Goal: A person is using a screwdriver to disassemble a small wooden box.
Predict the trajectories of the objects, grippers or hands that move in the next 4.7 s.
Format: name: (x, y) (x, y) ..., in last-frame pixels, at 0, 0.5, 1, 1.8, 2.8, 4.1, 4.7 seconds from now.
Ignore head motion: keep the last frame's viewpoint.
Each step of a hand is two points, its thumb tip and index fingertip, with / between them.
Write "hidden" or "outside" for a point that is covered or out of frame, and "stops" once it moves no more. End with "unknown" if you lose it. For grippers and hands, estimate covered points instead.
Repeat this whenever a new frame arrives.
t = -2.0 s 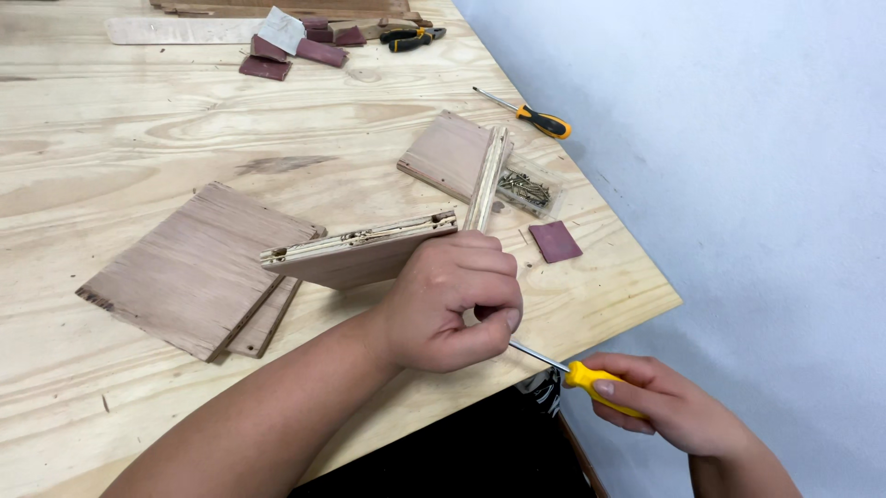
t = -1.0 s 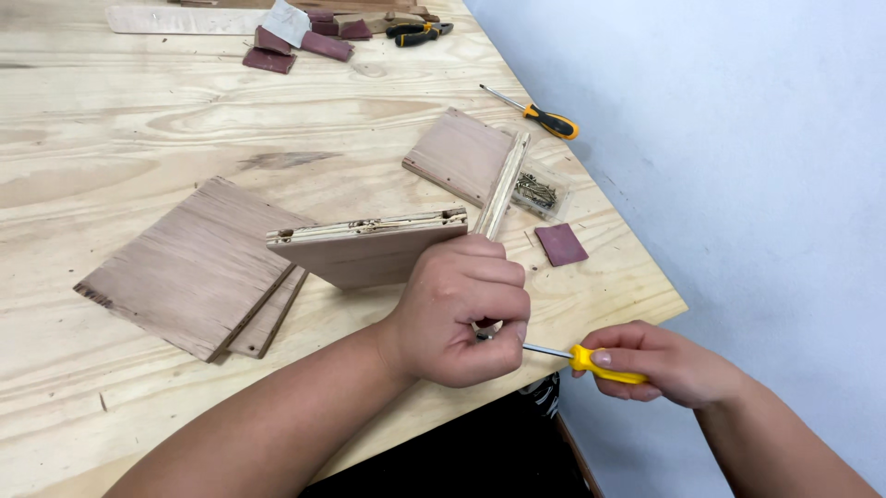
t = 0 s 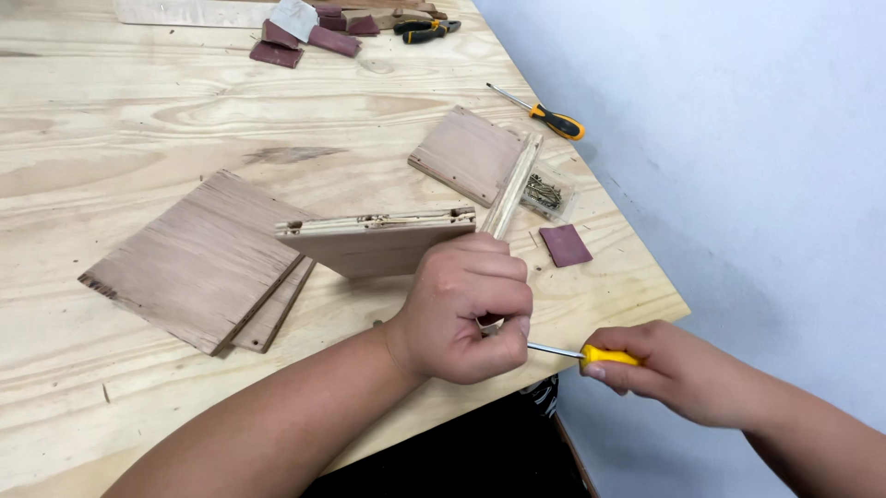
yellow-handled screwdriver: (591, 357) (591, 369) (594, 371) (588, 374) (605, 377) (591, 373) (582, 373)
plywood panel with holes in its edge: (377, 242) (367, 247) (363, 247) stops
plywood panel with smooth edge: (501, 214) (493, 218) (487, 220) (488, 220) (477, 215) stops
left hand: (515, 317)/(498, 330) (513, 309)/(498, 328) stops
right hand: (586, 367)/(614, 388) (593, 386)/(574, 381) (581, 379)/(611, 363) (573, 386)/(589, 360) (600, 395)/(575, 384) (592, 388)/(604, 361) (591, 365)/(569, 395)

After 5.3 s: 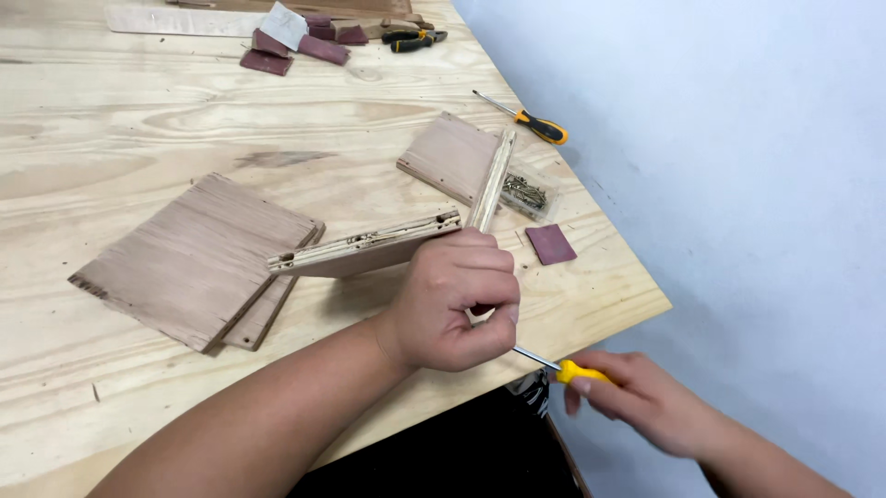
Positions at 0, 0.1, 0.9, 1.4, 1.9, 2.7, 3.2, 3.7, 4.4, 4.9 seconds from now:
yellow-handled screwdriver: (569, 372) (567, 372) (568, 359) (563, 363) (567, 368) (560, 372) (608, 331) (508, 326) (506, 320) (504, 332)
left hand: (508, 303)/(492, 321) (508, 297)/(489, 314) (506, 296)/(486, 314) (498, 289)/(486, 310) (501, 292)/(486, 313) (502, 295)/(488, 314) (500, 296)/(487, 318) (490, 287)/(487, 328) (469, 278)/(462, 323) (467, 273)/(466, 321)
right hand: (575, 378)/(565, 405) (573, 366)/(558, 404) (567, 362)/(580, 387) (568, 363)/(566, 387) (557, 383)/(566, 380) (560, 361)/(551, 395) (572, 330)/(583, 341) (463, 328)/(493, 344) (463, 332)/(465, 331) (466, 331)/(473, 335)

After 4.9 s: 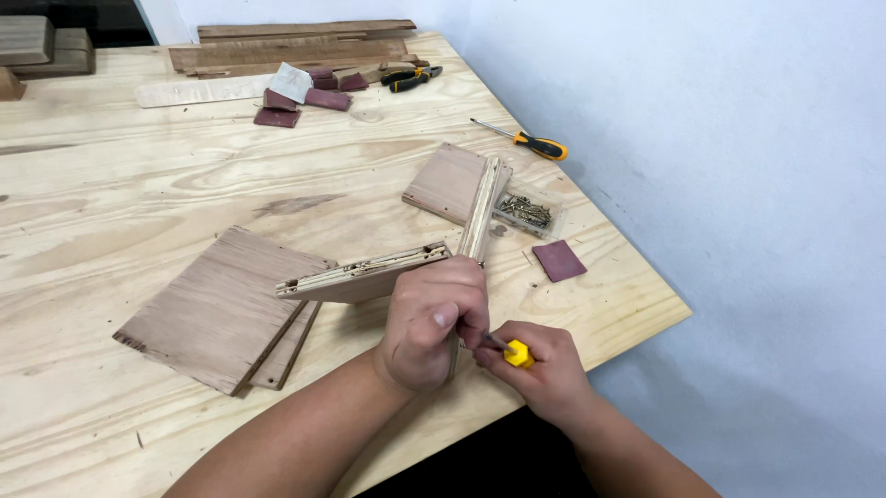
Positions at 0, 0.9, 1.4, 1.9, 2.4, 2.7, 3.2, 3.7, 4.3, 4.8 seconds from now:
yellow-handled screwdriver: (515, 353) (566, 212) (608, 312) (592, 302) (597, 293) (598, 289) (602, 293) (593, 284) (604, 275) (605, 272)
plywood panel with smooth edge: (472, 246) (480, 247) (487, 253) (488, 258) (489, 251) (482, 253) (492, 257) (492, 253) (472, 259) (472, 251)
left hand: (455, 305)/(465, 348) (458, 308)/(467, 353) (463, 309)/(465, 354) (460, 307)/(463, 351) (472, 312)/(473, 353) (473, 315)/(468, 354) (478, 313)/(468, 352) (486, 331)/(468, 361) (486, 321)/(473, 357) (488, 320)/(470, 353)
right hand: (478, 354)/(485, 358) (549, 216)/(552, 210) (616, 321)/(614, 340) (598, 302)/(585, 328) (601, 289)/(594, 322) (585, 303)/(605, 277) (597, 305)/(614, 324) (580, 300)/(612, 291) (587, 286)/(615, 275) (595, 286)/(616, 284)

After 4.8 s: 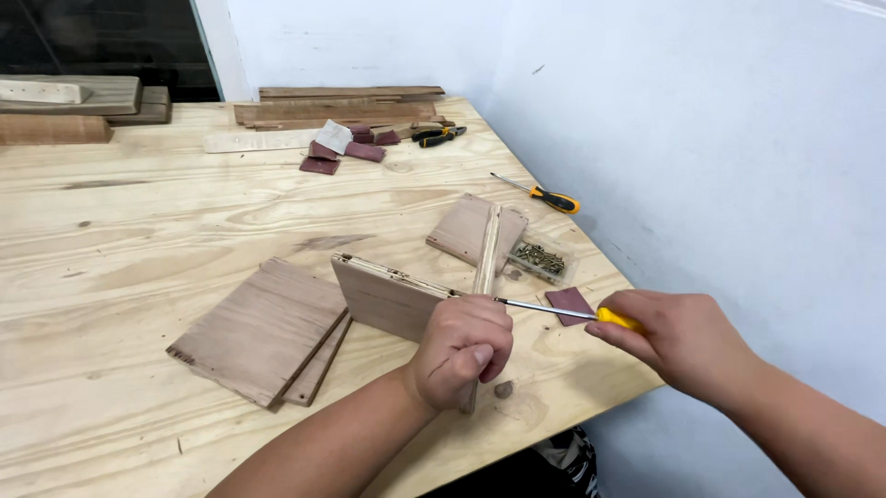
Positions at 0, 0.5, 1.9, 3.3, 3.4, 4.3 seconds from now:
yellow-handled screwdriver: (605, 317) (603, 312) (561, 267) (611, 378) stops
plywood panel with holes in its edge: (393, 300) (386, 304) (372, 388) stops
plywood panel with smooth edge: (482, 288) (491, 295) (509, 325) (520, 313) (520, 314) (561, 323)
small brass screw: (500, 300) (496, 300) hidden (515, 324) stops
left hand: (493, 346)/(477, 379) (494, 352)/(476, 383) (488, 355)/(481, 309) (501, 358)/(496, 319) (502, 359)/(497, 320) (539, 383)/(541, 385)
right hand: (595, 330)/(616, 329) (590, 323)/(611, 298) (538, 250)/(523, 266) (623, 378)/(600, 398) (622, 377)/(597, 400) (616, 373)/(592, 403)

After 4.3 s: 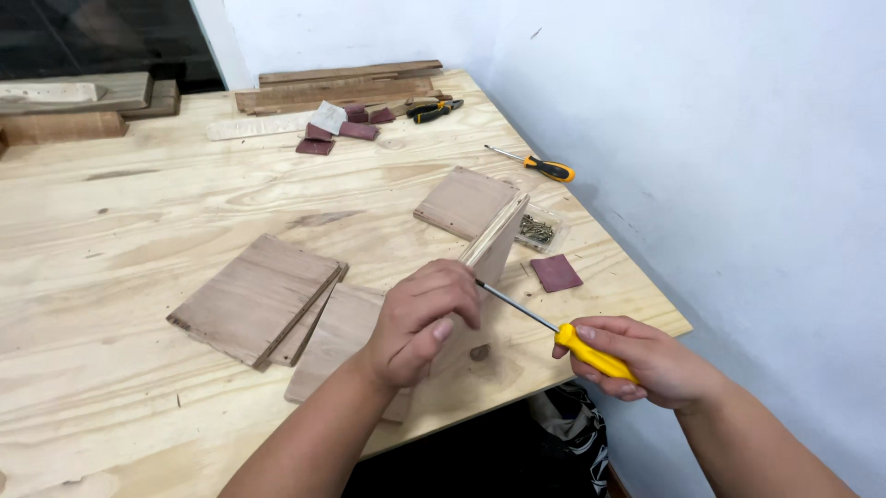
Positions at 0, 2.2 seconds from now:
yellow-handled screwdriver: (568, 336) (572, 317)
plywood panel with smooth edge: (482, 270) (459, 265)
small brass screw: (478, 281) (466, 322)
left hand: (447, 321)/(470, 331) (462, 351)/(459, 363)
right hand: (577, 329)/(555, 359) (568, 306)/(591, 342)

